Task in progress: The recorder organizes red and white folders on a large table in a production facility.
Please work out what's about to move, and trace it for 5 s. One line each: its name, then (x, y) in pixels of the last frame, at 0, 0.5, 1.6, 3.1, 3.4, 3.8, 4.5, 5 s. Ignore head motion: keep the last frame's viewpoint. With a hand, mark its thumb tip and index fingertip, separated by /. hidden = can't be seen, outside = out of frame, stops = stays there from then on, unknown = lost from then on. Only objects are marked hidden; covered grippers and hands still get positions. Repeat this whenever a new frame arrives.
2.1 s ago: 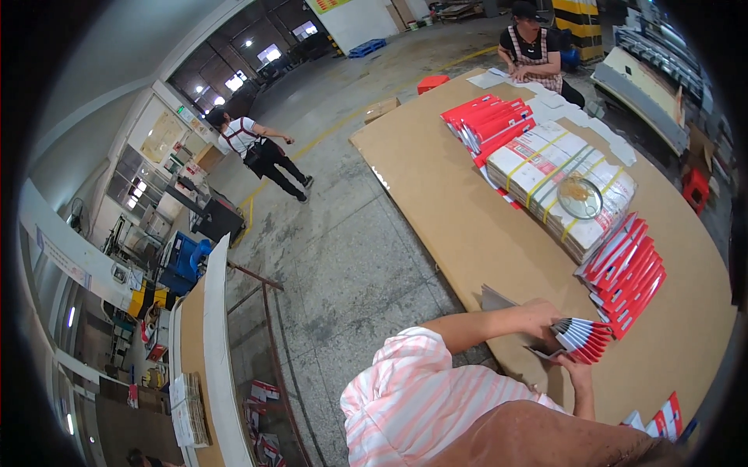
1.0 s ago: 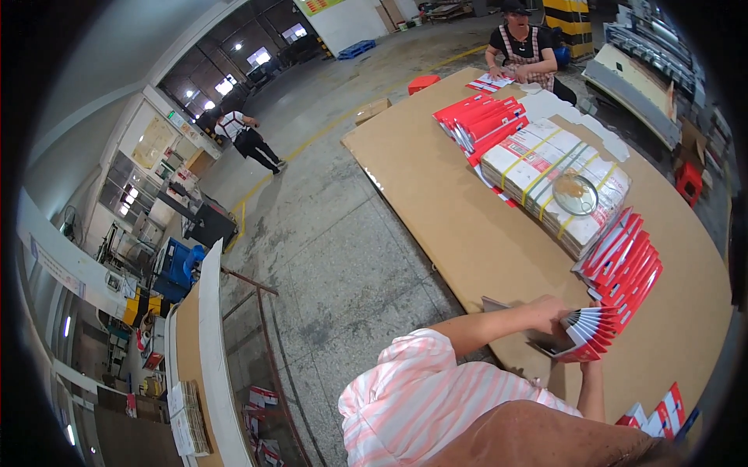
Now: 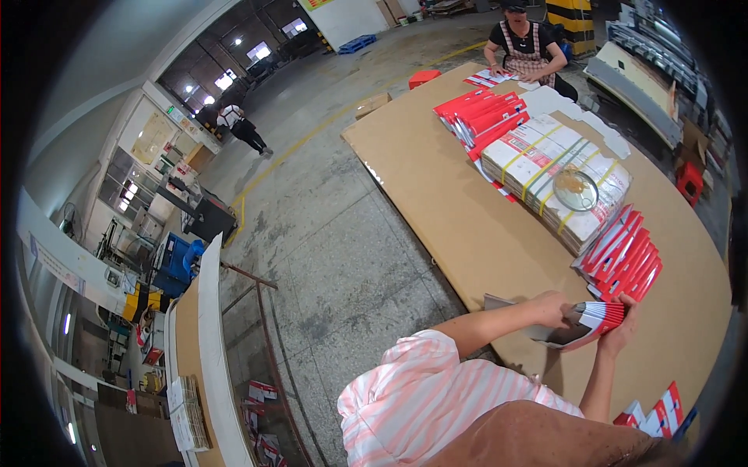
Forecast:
bundle of red and white folders: (579, 323) (580, 320) (578, 316) (577, 321) (554, 320) (547, 326) (559, 321) (571, 371)
small batch of red and white folders: (639, 279) (639, 279) (639, 279) (639, 279) (639, 279) (628, 290) (687, 293) (656, 286)
left hand: (568, 329)/(562, 316) (568, 327)/(565, 313) (561, 331)/(565, 314) (550, 327)/(551, 316) (540, 320)/(540, 314) (538, 319)/(537, 316) (545, 321)/(544, 314) (552, 362)/(579, 352)
right hand: (637, 305)/(623, 296) (639, 311)/(625, 291) (614, 328)/(613, 313) (595, 349)/(606, 339) (623, 322)/(624, 318) (624, 299)/(622, 301) (673, 317)/(676, 318) (664, 338)/(662, 317)

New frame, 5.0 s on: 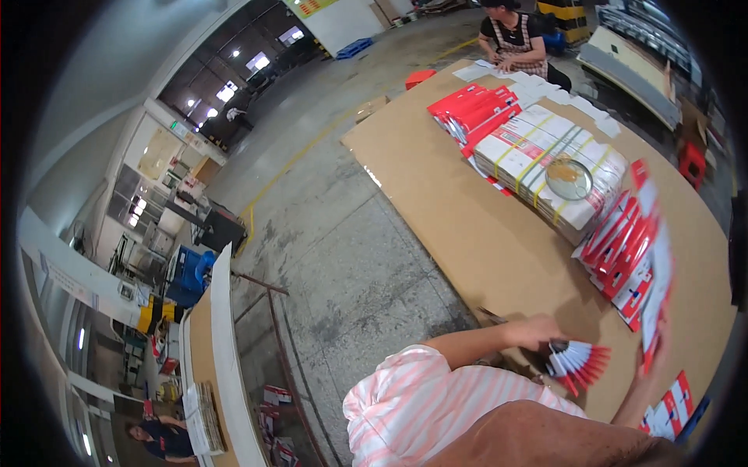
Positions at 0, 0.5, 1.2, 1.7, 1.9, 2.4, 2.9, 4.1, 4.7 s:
bundle of red and white folders: (569, 362) (570, 375) (580, 362) (589, 324) (589, 336) (553, 296) (557, 300) stops
small batch of red and white folders: (654, 269) (545, 324) hidden hidden hidden hidden hidden hidden hidden
left hand: (549, 353)/(576, 342) (541, 366)/(547, 357) (551, 353)/(580, 339) (573, 335)/(572, 321) (564, 348)/(566, 335) (540, 316)/(545, 299) (537, 308)/(532, 296) (530, 304)/(547, 276) (533, 307)/(546, 278)
right hand: (664, 322)/(662, 301) (598, 349)/(589, 348) (619, 331)/(596, 330) (600, 370)/(623, 346) (580, 349)/(597, 332) (544, 320)/(561, 292) (593, 237)/(592, 232) (576, 176)/(577, 176) (557, 193)/(558, 191)

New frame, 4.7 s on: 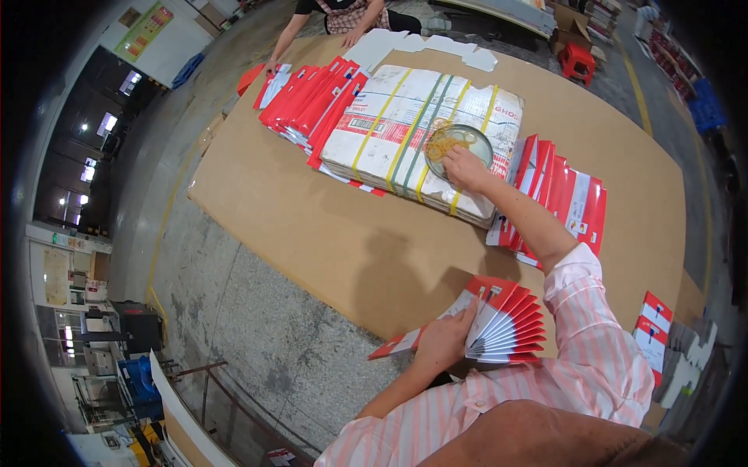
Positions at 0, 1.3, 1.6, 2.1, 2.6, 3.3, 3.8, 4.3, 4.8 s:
bundle of red and white folders: (493, 323) (493, 335) (492, 315) (491, 325) (485, 335) (477, 358) (476, 338) (497, 329) (518, 341)
yellow rubber band: (446, 153) hidden (518, 318) (518, 319) (511, 314) hidden hidden hidden hidden
left hand: (467, 336)/(471, 299) (484, 321)/(474, 307) (475, 312)/(470, 298) (479, 325)/(472, 311) (480, 347)/(481, 316) (484, 348)/(477, 346) (460, 330)/(452, 304) (468, 330)/(460, 321) (479, 353)/(480, 340)
right hand: (449, 172)/(449, 168) (518, 376)/(522, 341) (517, 351)/(525, 291) (521, 345)/(515, 292) (520, 330)/(519, 306) (522, 334)/(524, 307) (515, 339)/(527, 283) (526, 325)/(541, 288) (519, 410)/(540, 389)

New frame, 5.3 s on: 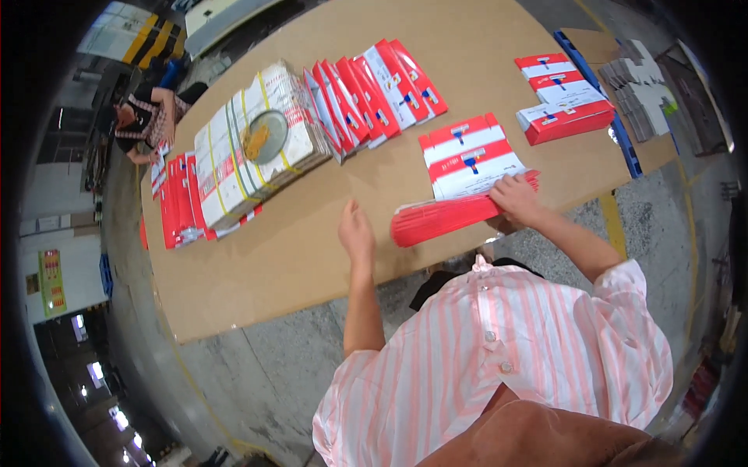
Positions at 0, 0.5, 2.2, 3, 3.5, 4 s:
bundle of red and white folders: (464, 187) (454, 179) stops
left hand: (362, 211)/(354, 202) (417, 222)/(401, 208) (444, 210)/(430, 193) (418, 224)/(401, 209) (421, 228)/(404, 212) (424, 202)/(412, 190)
right hand: (504, 205)/(498, 192) (488, 230)/(478, 200) (484, 231)/(475, 197) (464, 228)/(462, 195) (460, 234)/(456, 205) (502, 168)/(509, 155)

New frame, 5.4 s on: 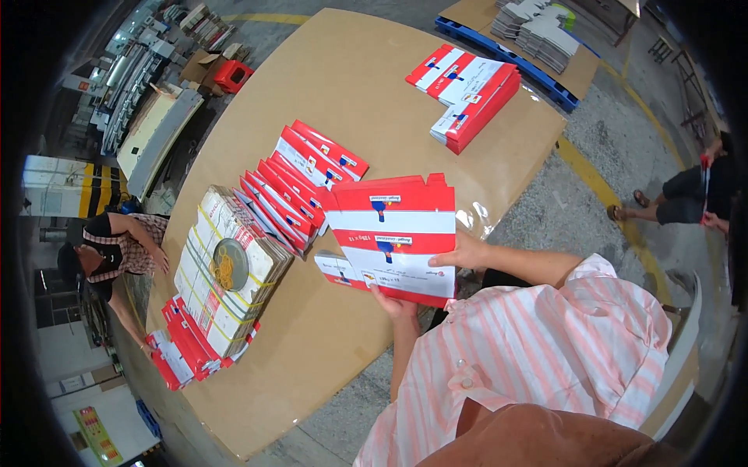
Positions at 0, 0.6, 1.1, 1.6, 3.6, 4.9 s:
bundle of red and white folders: (392, 239) (401, 213) (430, 116) (449, 99) (443, 89) (443, 89)
stack of red and white folders: (302, 187) (302, 187) (302, 187) (302, 187) (285, 201) (279, 209)
left hand: (371, 283)/(383, 265) (334, 228)/(341, 219) (394, 86)/(393, 92) (428, 72)/(412, 73) (300, 227)/(289, 228) (296, 231)/(284, 227)
right hand: (433, 263)/(425, 244) (462, 186)/(448, 173) (476, 148)/(474, 140) (477, 130)/(482, 127) (306, 190)/(302, 183) (297, 212)/(295, 195)

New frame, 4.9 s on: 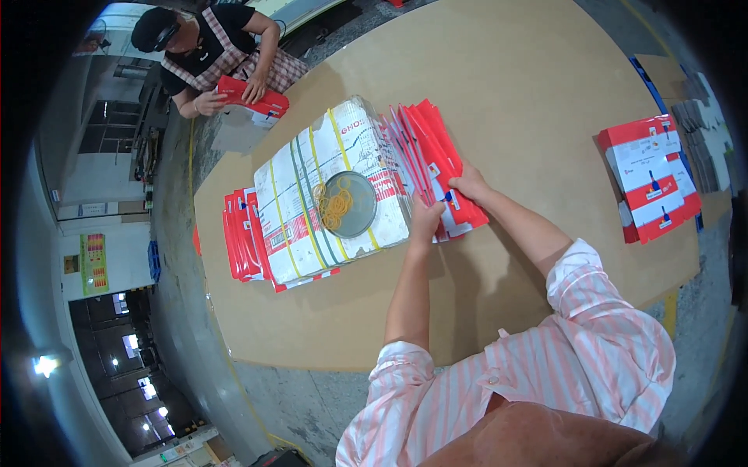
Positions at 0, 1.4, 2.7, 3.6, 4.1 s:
stack of red and white folders: (432, 167) (534, 302) (499, 260) (493, 257) (454, 261)
single red and white folder: hidden hidden (632, 214) (581, 230) (568, 231)
left hand: (440, 203)/(424, 187) (495, 312)/(514, 296) (452, 297)/(448, 286) (452, 295)/(447, 283) (419, 291)/(407, 278)
right hand: (451, 182)/(454, 161) (586, 307)/(561, 263) (610, 228)/(613, 233) (563, 166)/(562, 155) (572, 163)/(564, 167)

